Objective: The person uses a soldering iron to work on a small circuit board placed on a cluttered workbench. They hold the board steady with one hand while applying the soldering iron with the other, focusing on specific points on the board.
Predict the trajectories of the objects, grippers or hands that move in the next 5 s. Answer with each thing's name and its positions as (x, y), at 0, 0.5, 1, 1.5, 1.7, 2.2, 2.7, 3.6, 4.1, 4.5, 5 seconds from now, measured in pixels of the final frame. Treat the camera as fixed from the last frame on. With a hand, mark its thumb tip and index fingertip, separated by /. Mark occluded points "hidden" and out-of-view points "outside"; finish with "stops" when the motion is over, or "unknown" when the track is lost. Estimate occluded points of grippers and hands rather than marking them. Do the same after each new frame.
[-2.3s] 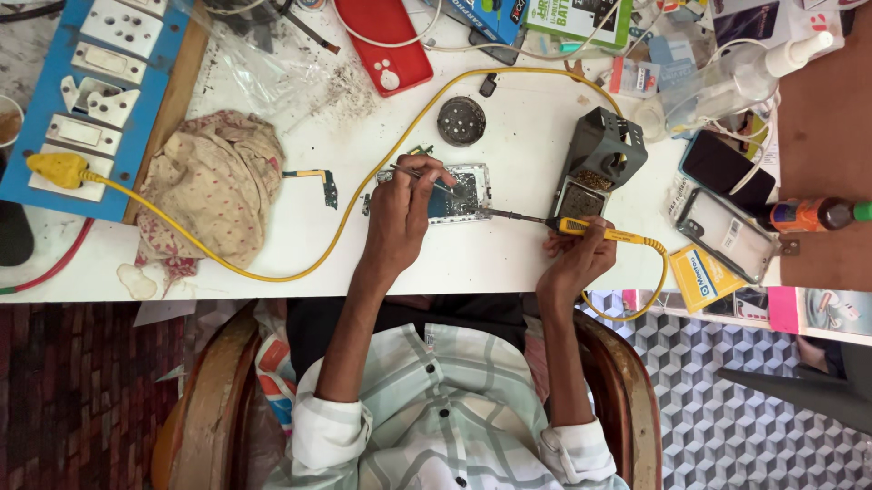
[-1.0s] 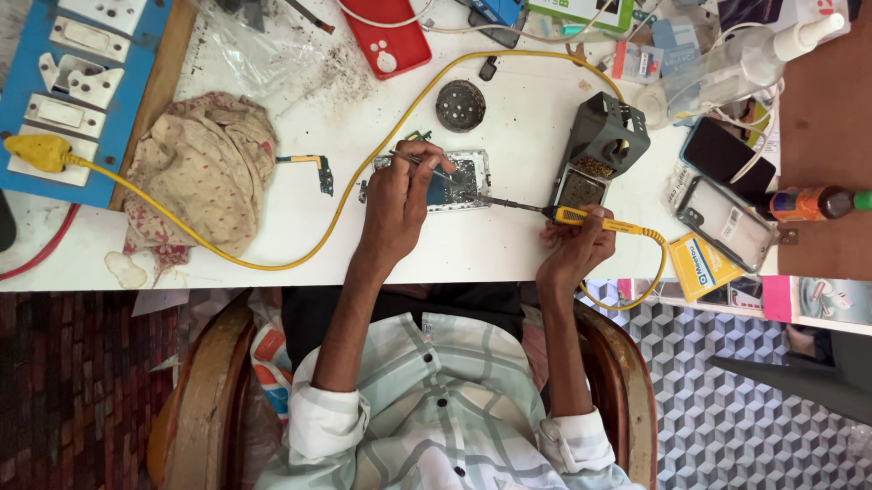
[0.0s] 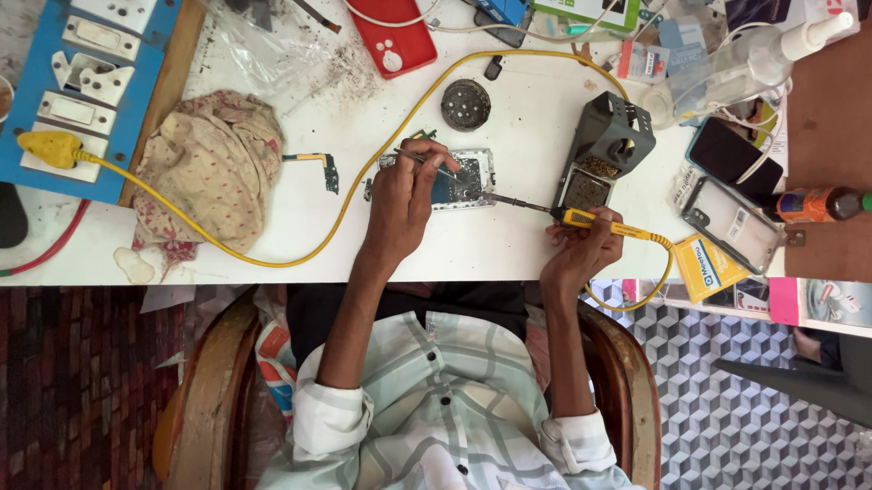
yellow soldering iron: (570, 215) (569, 212) (566, 212) (569, 212) (570, 211) (567, 210) (565, 209) (569, 210) (569, 211) (568, 213) (554, 243)
right hand: (611, 211)/(589, 213) (610, 208)/(585, 210) (608, 209)/(585, 209) (611, 209)/(586, 210) (610, 209)/(586, 210) (608, 206)/(583, 207) (606, 204)/(580, 207) (610, 206)/(585, 209) (610, 207)/(587, 209) (607, 208)/(582, 214) (581, 240)/(572, 254)

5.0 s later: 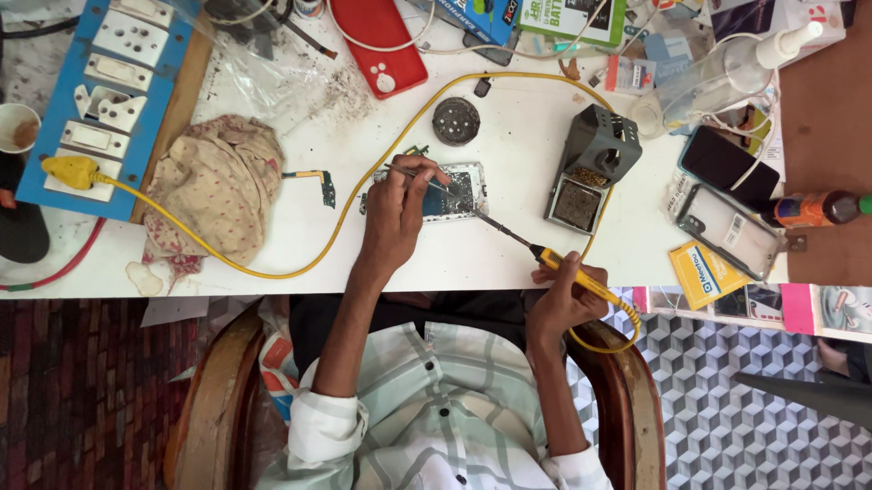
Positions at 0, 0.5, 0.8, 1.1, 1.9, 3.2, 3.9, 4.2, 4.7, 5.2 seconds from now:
yellow soldering iron: (548, 257) (537, 274) (539, 273) (551, 263) (548, 241) stops
right hand: (574, 254)/(566, 268) (560, 281)/(555, 287) (562, 281)/(558, 285) (578, 271)/(572, 271) (593, 240)/(570, 244) (590, 242)/(569, 246) stops

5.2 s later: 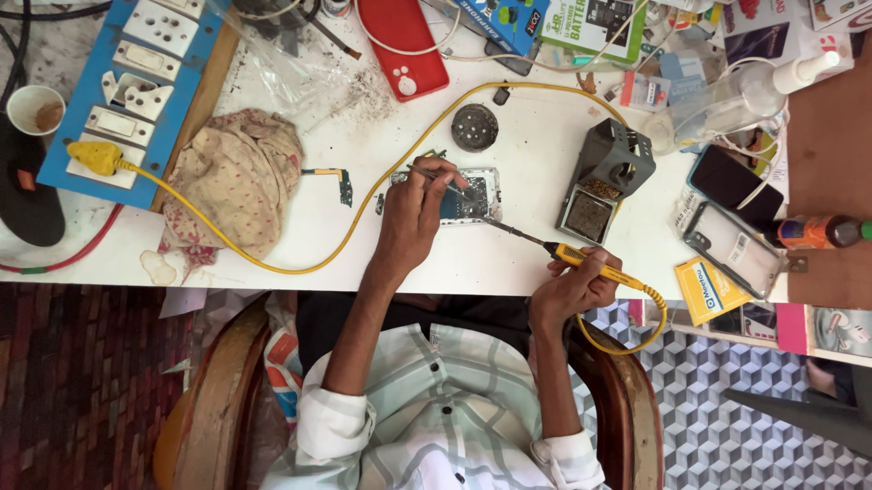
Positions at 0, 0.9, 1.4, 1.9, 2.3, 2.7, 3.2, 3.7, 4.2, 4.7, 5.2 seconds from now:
yellow soldering iron: (563, 252) (559, 250) (561, 249) (562, 244) (565, 241) (567, 242) (551, 263) (576, 251) (577, 238) (571, 219) (562, 221)
metal tweezers: (436, 180) (433, 178) (435, 175) (437, 175) (435, 175) (434, 175) (436, 173) (431, 173) (435, 162) (433, 172) (434, 175)
left hand: (445, 176)/(448, 170) (444, 174)/(446, 168) (446, 173)/(446, 170) (447, 171)/(448, 168) (444, 170)/(449, 167) (444, 171)/(448, 167) (445, 168)/(449, 164) (437, 169)/(444, 164) (439, 154)/(445, 150) (435, 166)/(446, 168) (441, 168)/(450, 174)
right hand: (605, 255)/(585, 257) (599, 252)/(580, 253) (599, 252)/(579, 253) (599, 246)/(579, 248) (603, 243)/(582, 245) (603, 242)/(585, 246) (568, 269)/(569, 267) (617, 254)/(588, 247) (606, 235)/(591, 234) (599, 209)/(581, 218) (591, 212)/(574, 222)

